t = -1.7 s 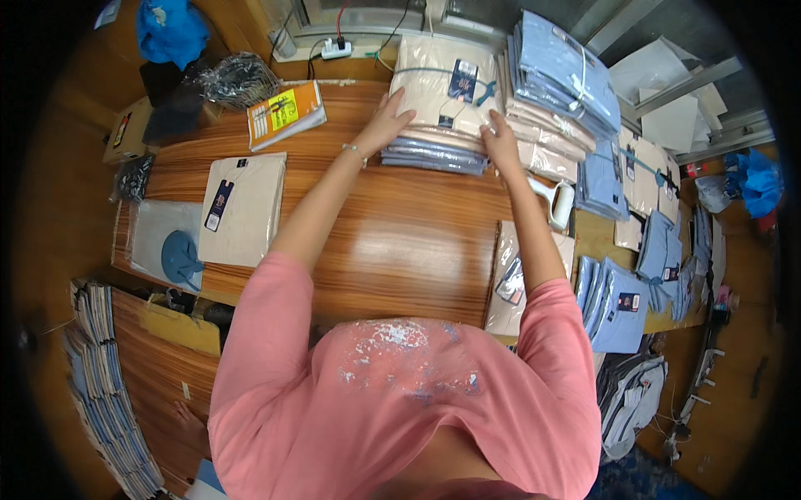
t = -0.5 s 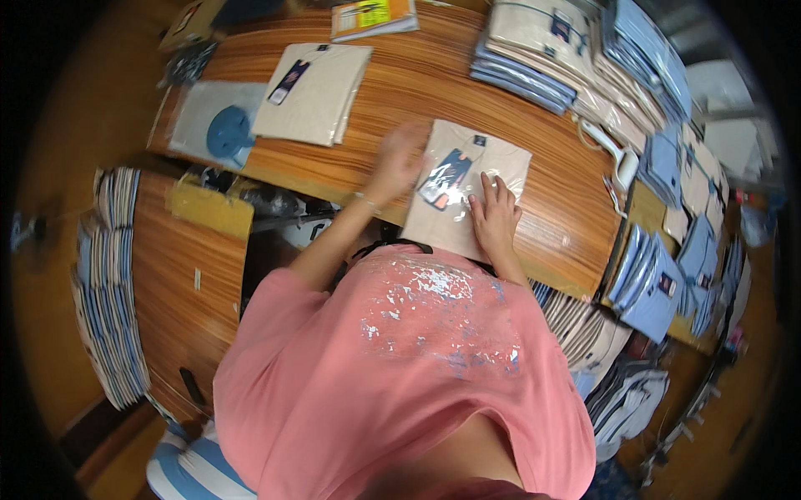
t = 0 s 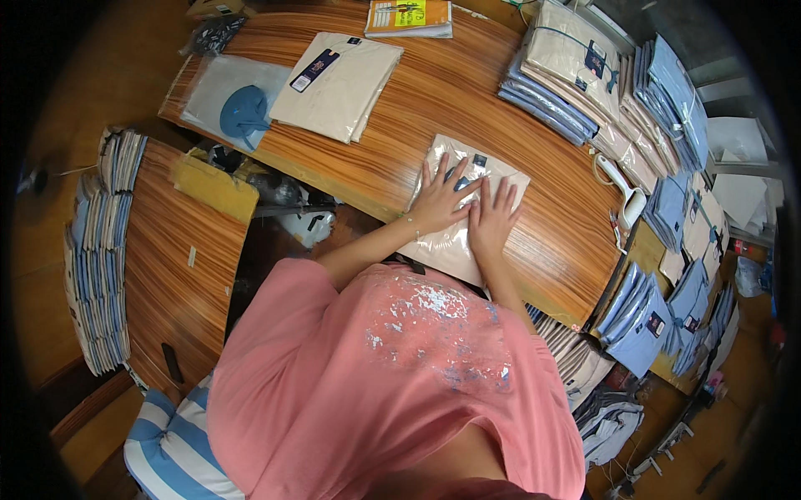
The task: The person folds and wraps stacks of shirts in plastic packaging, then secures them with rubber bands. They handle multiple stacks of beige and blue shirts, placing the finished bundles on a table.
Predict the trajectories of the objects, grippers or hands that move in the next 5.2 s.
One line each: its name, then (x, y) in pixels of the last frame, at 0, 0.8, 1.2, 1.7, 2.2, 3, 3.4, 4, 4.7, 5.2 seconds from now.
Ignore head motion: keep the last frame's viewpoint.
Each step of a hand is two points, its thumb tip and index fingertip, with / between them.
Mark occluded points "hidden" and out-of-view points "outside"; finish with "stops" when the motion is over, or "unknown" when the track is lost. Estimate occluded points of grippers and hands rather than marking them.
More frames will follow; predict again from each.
beige shirt in clear plastic: (466, 210) (481, 190) stops
beige shirt bundle with teal ribbon: (703, 222) (703, 222) (703, 222) (699, 215) (700, 212) (699, 202) stops
beige shirt bundle with black ribbon: (718, 249) (718, 249) (718, 249) (718, 249) (718, 249) (718, 245) (714, 243) (713, 253) (718, 236) (687, 261)
blue shirt bundle with black ribbon: hidden hidden hidden hidden hidden (709, 219) (709, 219) (709, 221) (714, 219) (710, 268)
left hand: (473, 207)/(485, 181) (458, 203)/(475, 178) (454, 192)/(471, 166) (455, 179)/(474, 153) (455, 178)/(468, 153) (461, 177)/(467, 153) unknown
right hand: (481, 203)/(492, 178) (465, 204)/(484, 180) (549, 218)/(558, 198) (683, 249)/(691, 239) (692, 243)/(698, 232) (704, 254)/(713, 255) (696, 243)/(708, 239) (701, 256)/(713, 249) (711, 250)/(711, 249) (680, 268)/(686, 260)

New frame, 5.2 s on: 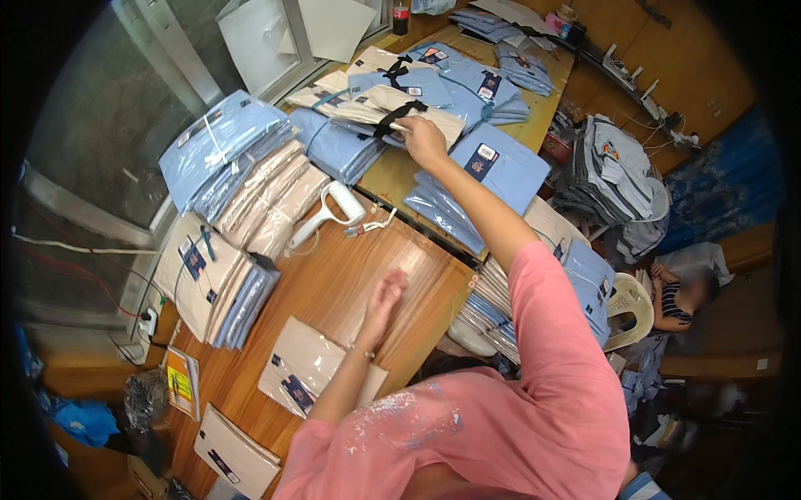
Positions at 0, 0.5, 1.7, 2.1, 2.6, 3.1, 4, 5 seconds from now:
beige shirt bundle with black ribbon: (398, 117) (327, 283) (346, 302) (339, 296) (343, 292) (345, 292) (349, 300) (307, 292)
beige shirt bundle with black ribbon: hidden hidden hidden hidden hidden hidden (410, 114) (371, 296)
blue shirt bundle with black ribbon: (400, 85) (396, 84) (428, 23) hidden hidden hidden (445, 27) (445, 27)
blue shirt bundle with black ribbon: hidden (386, 121) (402, 108) (401, 117) (418, 102) (400, 77) hidden (436, 54)
left hand: (397, 284)/(397, 267) (324, 306)/(329, 295) (334, 336)/(340, 328) (324, 326)/(333, 323) (326, 323)/(335, 314) (335, 321)/(339, 312) (337, 337)/(342, 329) (353, 327)/(319, 332)
right hand: (405, 132)/(396, 121) (392, 168)/(382, 151) (427, 23)/(410, 14) (370, 143)/(369, 119) (370, 112)/(374, 104) (426, 40)/(426, 39) (416, 115)/(396, 108) (401, 83)/(400, 77)

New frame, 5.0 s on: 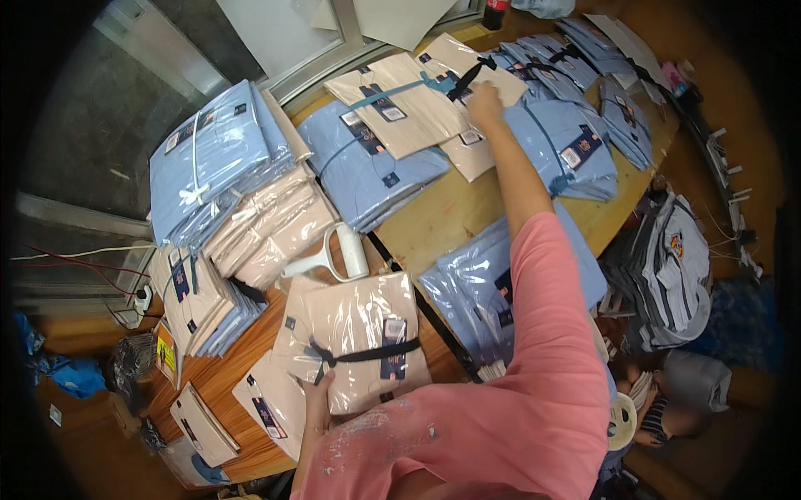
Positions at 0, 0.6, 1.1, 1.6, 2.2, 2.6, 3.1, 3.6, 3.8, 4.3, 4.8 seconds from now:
beige shirt bundle with black ribbon: (295, 327) (299, 307) hidden hidden hidden hidden hidden hidden hidden hidden hidden
beige shirt bundle with black ribbon: (363, 341) (356, 340) (405, 357) (400, 371) hidden hidden hidden hidden hidden hidden hidden
beige shirt bundle with black ribbon: (469, 75) (481, 55) (336, 322) (333, 340) (337, 349) hidden hidden hidden hidden hidden hidden
beige shirt bundle with black ribbon: (469, 147) (469, 147) (469, 147) (466, 115) (478, 58) (330, 390) (335, 415) (439, 487) outside outside outside
left hand: (332, 375)/(301, 361) (325, 355)/(311, 344) (278, 375)/(306, 346) (307, 371)/(280, 354) (305, 360)/(267, 349) (306, 368)/(314, 356) (297, 384)/(318, 369) (371, 436)/(374, 404) (487, 455)/(490, 417) (625, 473)/(627, 449) (570, 455)/(569, 443)
right hand: (474, 97)/(476, 88) (502, 33)/(510, 25) (476, 252)/(464, 246) (478, 97)/(491, 93) (500, 36)/(508, 32) (386, 308)/(397, 289) (344, 349)/(360, 334) (461, 442)/(462, 413) (524, 460)/(526, 435) (579, 477)/(583, 463) (545, 498)/(551, 490)

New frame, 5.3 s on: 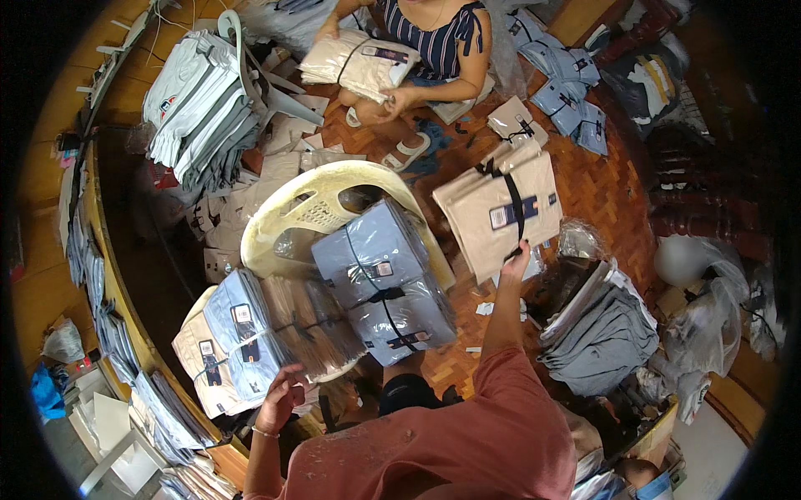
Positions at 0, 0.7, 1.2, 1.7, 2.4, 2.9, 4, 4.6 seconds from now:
beige shirt bundle with black ribbon: (501, 210) (400, 232) hidden hidden hidden hidden hidden hidden
blue shirt bundle with teal ribbon: (132, 364) (132, 364) (132, 364) (132, 364) (134, 377) (116, 367) (112, 387) (112, 387)
blue shirt bundle with teal ribbon: (118, 338) (118, 338) (118, 338) (118, 338) (118, 338) (118, 338) (126, 357) (90, 386)
left hand: (285, 383)/(299, 366) (286, 431)/(291, 410) (265, 472)/(263, 457) (233, 478)/(228, 470) (222, 451)/(216, 450) (226, 453)/(221, 452) stops
right hand: (521, 239)/(518, 232) (468, 308)/(468, 310) (348, 252)/(353, 228) (222, 481)/(212, 467) (133, 359)/(140, 351) (109, 335)/(111, 331) (122, 325)/(128, 319) (81, 354)/(82, 347)

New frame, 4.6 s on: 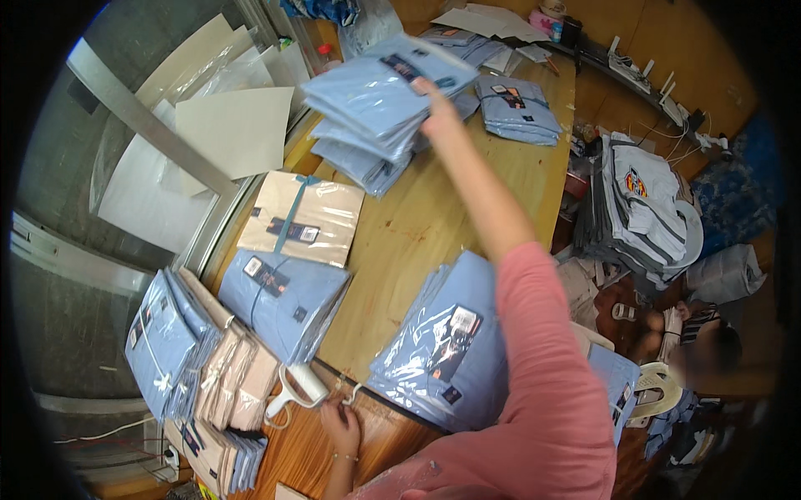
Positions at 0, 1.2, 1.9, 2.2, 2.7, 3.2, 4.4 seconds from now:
blue shirt bundle with teal ribbon: (382, 100) (365, 123) stops
blue shirt bundle with teal ribbon: (517, 109) (519, 111) (506, 179) (505, 171) (376, 75) hidden (356, 100)
left hand: (346, 409)/(341, 401) (346, 414)/(343, 406) (346, 407)/(342, 398) (345, 402)/(343, 395) (349, 406)/(345, 398) (347, 407)/(344, 400) (433, 377)/(427, 364)
right hand: (415, 78)/(414, 77) (506, 121)/(505, 129) (541, 176)/(546, 185) (522, 156)/(521, 155) (396, 56)/(395, 62) (434, 110)/(429, 119) (504, 300)/(498, 297)

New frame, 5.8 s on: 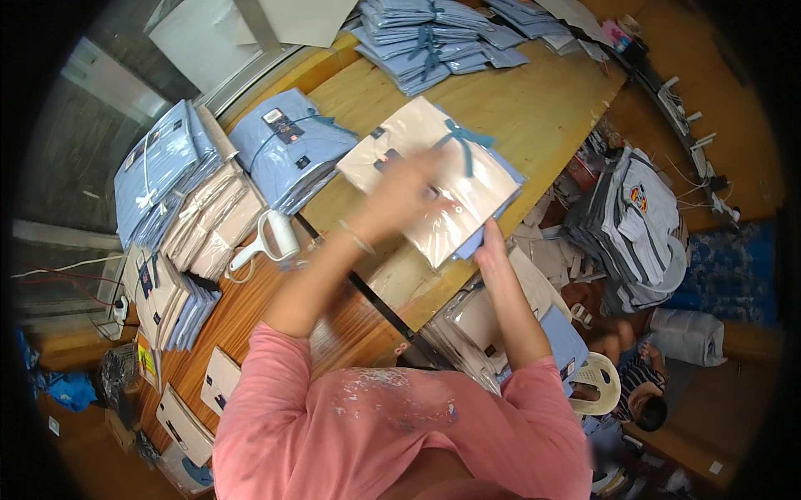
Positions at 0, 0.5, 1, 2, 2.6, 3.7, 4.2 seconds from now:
beige shirt bundle with teal ribbon: (429, 179) (438, 194) (355, 112) (332, 87) stops
blue shirt bundle with black ribbon: (497, 36) (497, 36) (497, 36) (491, 32) (496, 43) (631, 210) (601, 308)
blue shirt bundle with black ribbon: (506, 57) (506, 57) (506, 57) (482, 53) (490, 62) (598, 213) hidden
stack of blue shirts in clear plastic: (491, 206) (491, 164) (437, 96) (371, 100) stops
left hand: (452, 208)/(445, 152) (413, 146)/(409, 158) (330, 44)/(312, 62) (487, 160)/(486, 143) (491, 157)/(492, 144) (469, 158)/(473, 151) (472, 168)/(478, 162)
right hand: (480, 203)/(466, 200) (527, 208)/(488, 196) (411, 127)/(402, 128) (489, 52)/(492, 43) (512, 61)/(513, 70) (632, 234)/(631, 231) (626, 344)/(625, 352)

